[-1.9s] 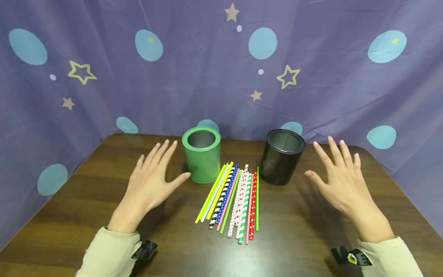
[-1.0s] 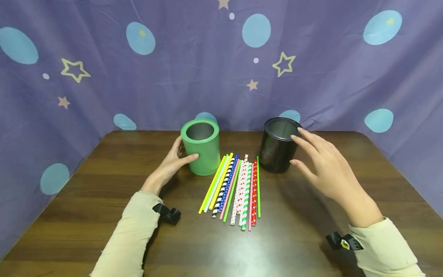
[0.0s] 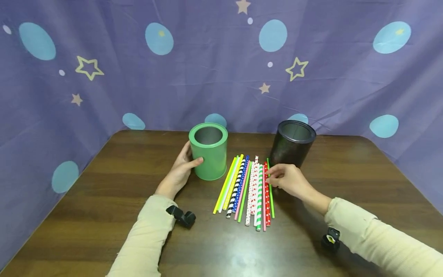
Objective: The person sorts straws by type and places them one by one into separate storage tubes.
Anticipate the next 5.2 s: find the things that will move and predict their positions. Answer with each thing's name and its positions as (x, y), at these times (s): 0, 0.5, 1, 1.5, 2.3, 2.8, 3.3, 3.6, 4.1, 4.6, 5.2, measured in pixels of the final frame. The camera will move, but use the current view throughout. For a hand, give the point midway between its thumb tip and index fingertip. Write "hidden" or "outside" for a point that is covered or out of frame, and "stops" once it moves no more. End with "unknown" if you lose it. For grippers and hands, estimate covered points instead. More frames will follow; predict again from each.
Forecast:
red straw with white hearts: (267, 194) (268, 194) (268, 194) (275, 193) (260, 159) (252, 129) (248, 105) (236, 113) (225, 129) (220, 135) (220, 134)
right hand: (262, 178) (260, 180) (260, 179) (261, 177) (257, 144) (256, 116) (252, 97) (238, 105) (225, 119) (220, 125) (231, 133)

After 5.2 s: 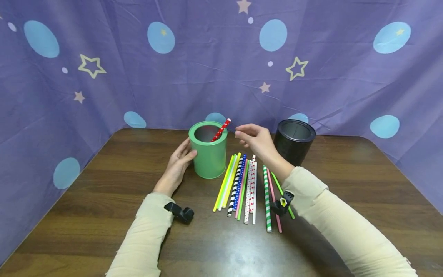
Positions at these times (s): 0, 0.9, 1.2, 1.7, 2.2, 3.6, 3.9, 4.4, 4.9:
green and white striped straw: (267, 198) (267, 198) (267, 198) (265, 198) (263, 198) (264, 184) (260, 172) (256, 135) (246, 113)
right hand: (231, 131) (255, 167) (260, 175) (257, 181) (255, 178) (258, 161) (260, 149) (263, 118) (256, 103)

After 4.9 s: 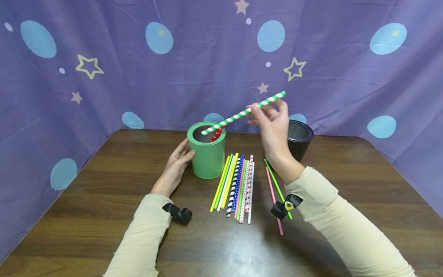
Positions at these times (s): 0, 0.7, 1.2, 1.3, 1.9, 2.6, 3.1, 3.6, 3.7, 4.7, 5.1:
green and white striped straw: (244, 113) (227, 129) (215, 134) stops
right hand: (254, 103) (229, 124) (220, 133) (220, 134) (238, 146) (246, 163) (245, 168) (242, 172) (242, 172) (245, 169) (244, 162)

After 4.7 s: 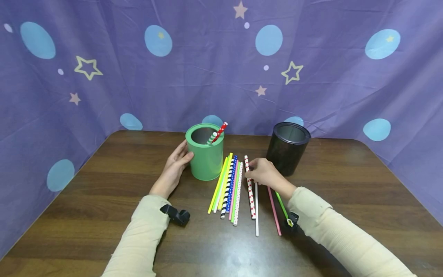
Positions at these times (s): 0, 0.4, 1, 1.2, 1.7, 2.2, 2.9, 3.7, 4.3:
white straw with red hearts: (250, 187) (249, 182) (248, 160) (250, 150) (247, 133) (238, 130) (221, 137) (214, 136) (214, 136)
right hand: (243, 170) (242, 164) (250, 145) (254, 136) (254, 126) (245, 125) (224, 135) (229, 146) (236, 165)

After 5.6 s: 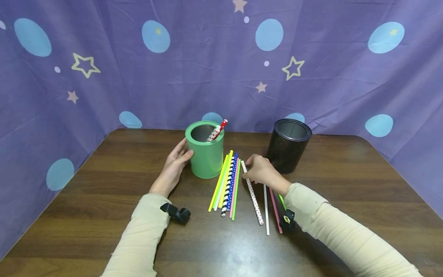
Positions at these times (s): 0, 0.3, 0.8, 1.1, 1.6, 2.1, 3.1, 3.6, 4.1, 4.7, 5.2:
white straw with small dots: (252, 192) (252, 192) (250, 186) (249, 178) (248, 160) (245, 141) (229, 131) (217, 136) stops
right hand: (240, 172) (240, 169) (243, 161) (246, 153) (251, 136) (259, 123) (239, 124) (228, 126) (229, 132) (228, 151) (230, 164)

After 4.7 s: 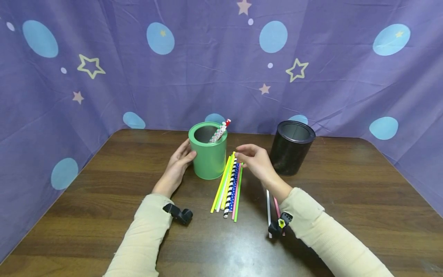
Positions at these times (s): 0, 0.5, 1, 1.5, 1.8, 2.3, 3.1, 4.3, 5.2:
blue straw with white stars: (235, 184) (235, 184) (235, 184) (237, 188) (239, 190) (240, 193) (244, 185) (240, 149) (242, 129)
right hand: (231, 152) (233, 165) (231, 167) (231, 169) (231, 171) (231, 175) (235, 166) (243, 130) (253, 124)

